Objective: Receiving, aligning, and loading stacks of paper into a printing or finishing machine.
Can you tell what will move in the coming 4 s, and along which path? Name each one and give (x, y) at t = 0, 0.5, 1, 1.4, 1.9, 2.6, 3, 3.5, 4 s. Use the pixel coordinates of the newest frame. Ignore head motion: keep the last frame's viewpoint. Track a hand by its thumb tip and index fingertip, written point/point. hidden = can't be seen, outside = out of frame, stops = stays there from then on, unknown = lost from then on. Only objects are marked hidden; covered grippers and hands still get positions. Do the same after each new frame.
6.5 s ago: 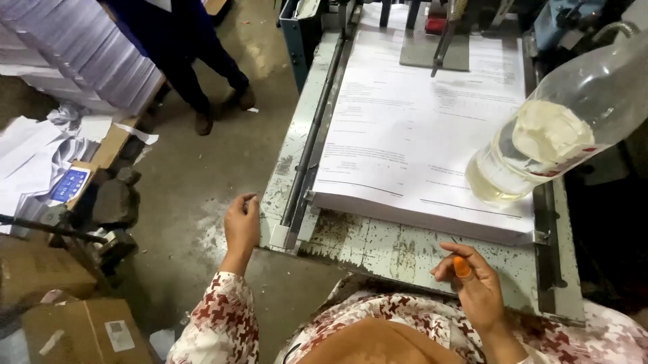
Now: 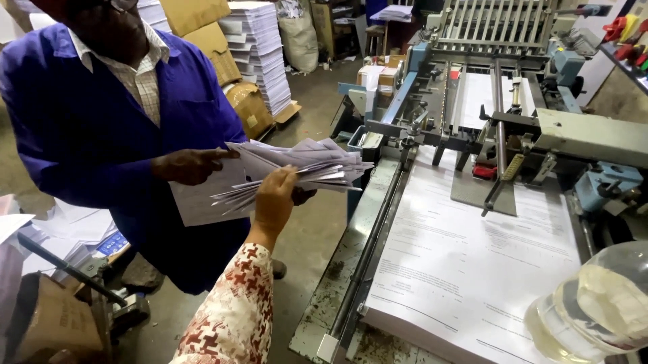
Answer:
clear plastic bottle with orange cap: (597, 308) (597, 308) (597, 308) (597, 308) (597, 308) (597, 308) (597, 308) (630, 296) outside
bundle of crumpled folded paper sheets: (289, 174) (287, 177) (296, 167) (323, 172) (325, 176) (325, 192) (310, 198) hidden hidden
left hand: (290, 178)/(296, 174) (294, 172)/(295, 170) (287, 157)/(282, 142) (288, 176)/(278, 162) (284, 179)/(280, 175) (307, 212)/(315, 187) (410, 328)/(413, 313) (454, 345)/(479, 334) outside

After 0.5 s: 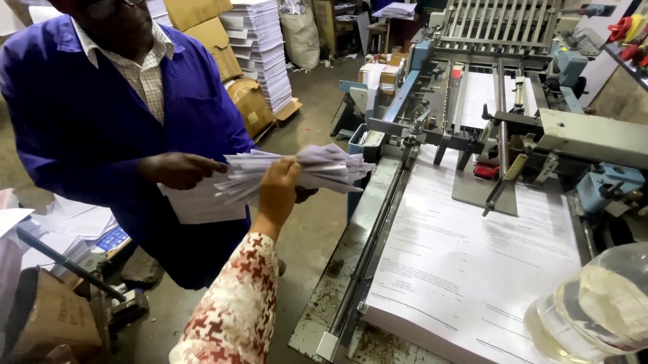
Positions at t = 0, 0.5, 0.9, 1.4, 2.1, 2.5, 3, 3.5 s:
clear plastic bottle with orange cap: (597, 306) (597, 306) (597, 306) (597, 306) (597, 306) (597, 306) (632, 298) outside
bundle of crumpled folded paper sheets: (289, 174) (297, 163) (324, 169) (326, 174) (326, 189) (312, 196) hidden hidden
left hand: (295, 169)/(296, 167) (288, 154)/(284, 138) (289, 173)/(279, 159) (285, 176)/(281, 172) (308, 209)/(316, 184) (411, 327)/(414, 312) (454, 344)/(478, 333) outside

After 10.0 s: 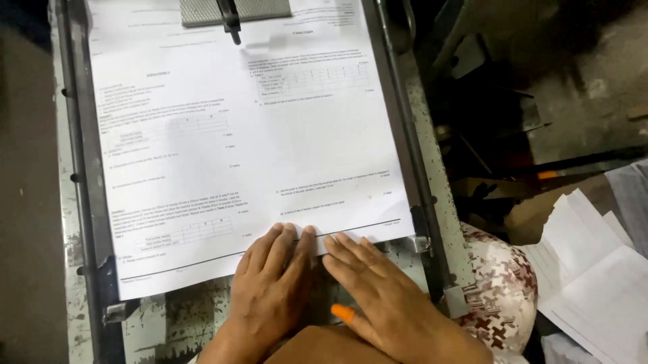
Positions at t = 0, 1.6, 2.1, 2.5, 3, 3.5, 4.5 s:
left hand: (302, 263)/(310, 231) (240, 322)/(274, 268) unknown
right hand: (334, 309)/(324, 259) (338, 306)/(323, 263) (339, 309)/(318, 268) (345, 310)/(325, 273) (348, 313)/(328, 279) (344, 312)/(334, 270) (345, 309)/(330, 272)

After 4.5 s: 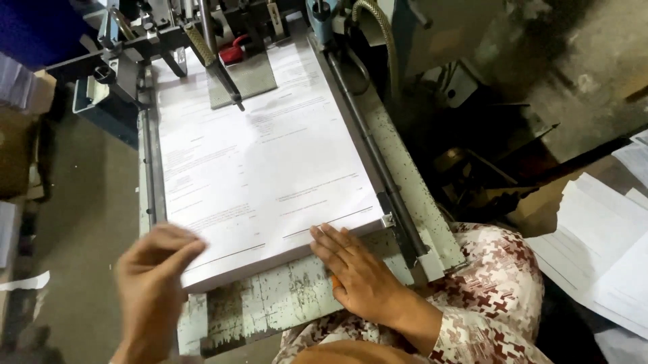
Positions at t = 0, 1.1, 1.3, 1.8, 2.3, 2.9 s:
left hand: (200, 244)/(191, 249) (124, 307)/(111, 310) (172, 262)/(145, 279) (306, 227)/(308, 230) (331, 202)/(328, 185) (331, 201)/(334, 174)

